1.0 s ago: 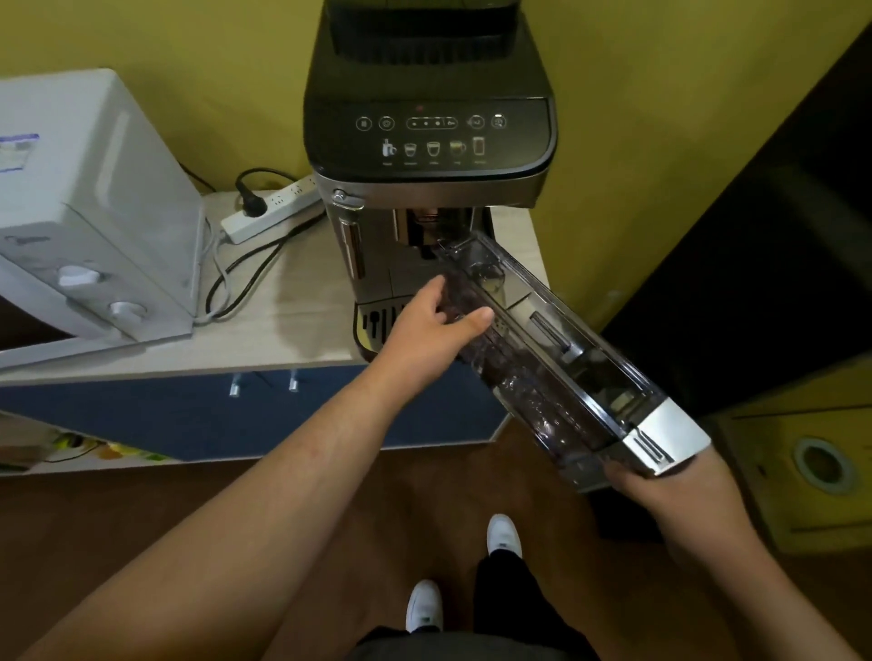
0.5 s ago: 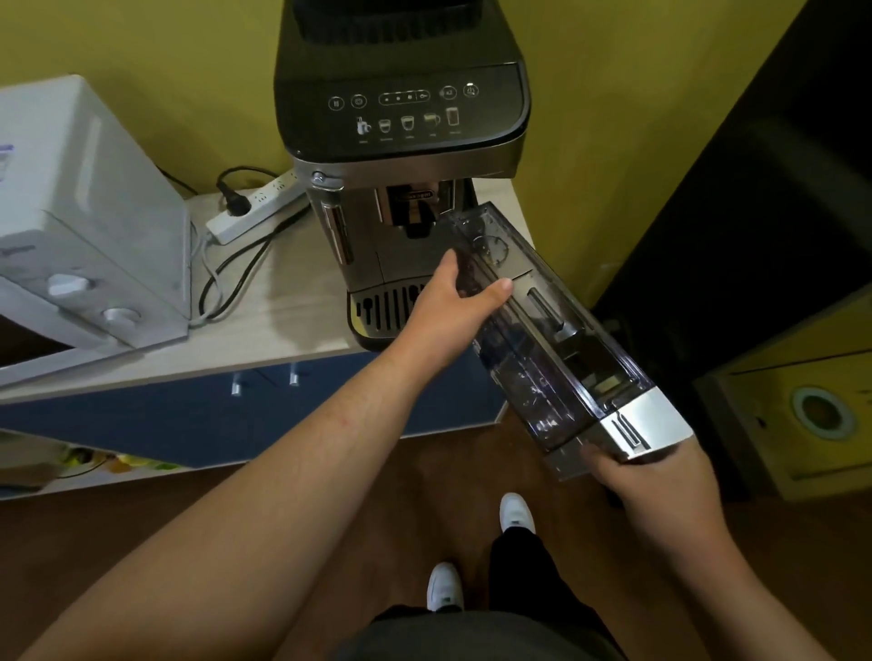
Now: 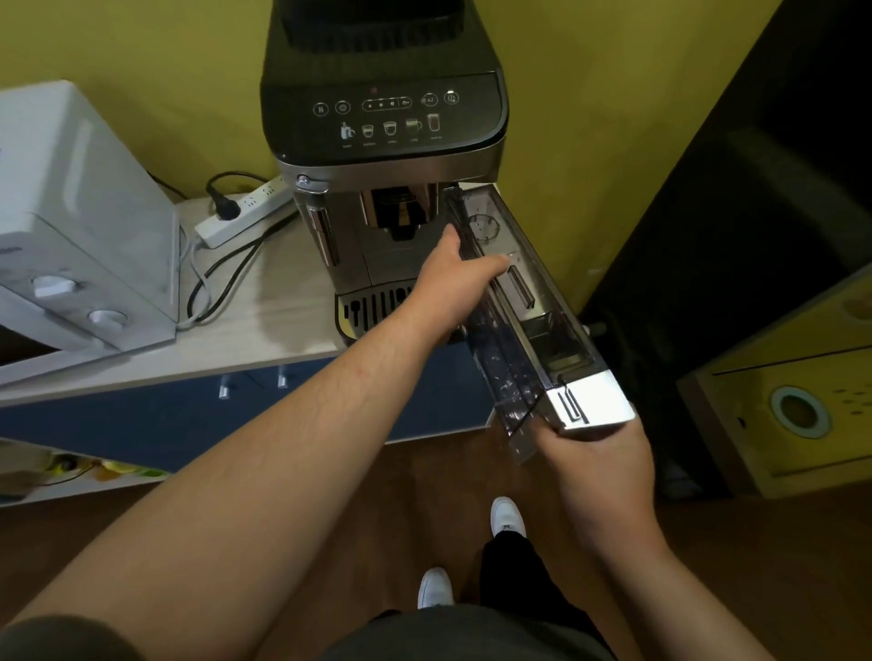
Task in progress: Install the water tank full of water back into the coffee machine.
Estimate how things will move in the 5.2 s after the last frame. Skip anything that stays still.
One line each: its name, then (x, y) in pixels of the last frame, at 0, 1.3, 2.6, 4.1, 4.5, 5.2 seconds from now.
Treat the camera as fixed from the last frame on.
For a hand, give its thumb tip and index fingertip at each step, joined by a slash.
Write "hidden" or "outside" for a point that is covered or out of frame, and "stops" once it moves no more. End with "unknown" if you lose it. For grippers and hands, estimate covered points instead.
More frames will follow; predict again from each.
clear water tank with silver front: (529, 320) (511, 279) (492, 256) (476, 240) (472, 237) (464, 227)
left hand: (509, 259)/(474, 228) (480, 222)/(478, 226) (337, 152)/(308, 127) stops
right hand: (527, 429)/(571, 389) (485, 366)/(536, 337) (461, 315)/(506, 294) (471, 236)/(500, 190) (466, 217)/(483, 179) (461, 200)/(464, 182)

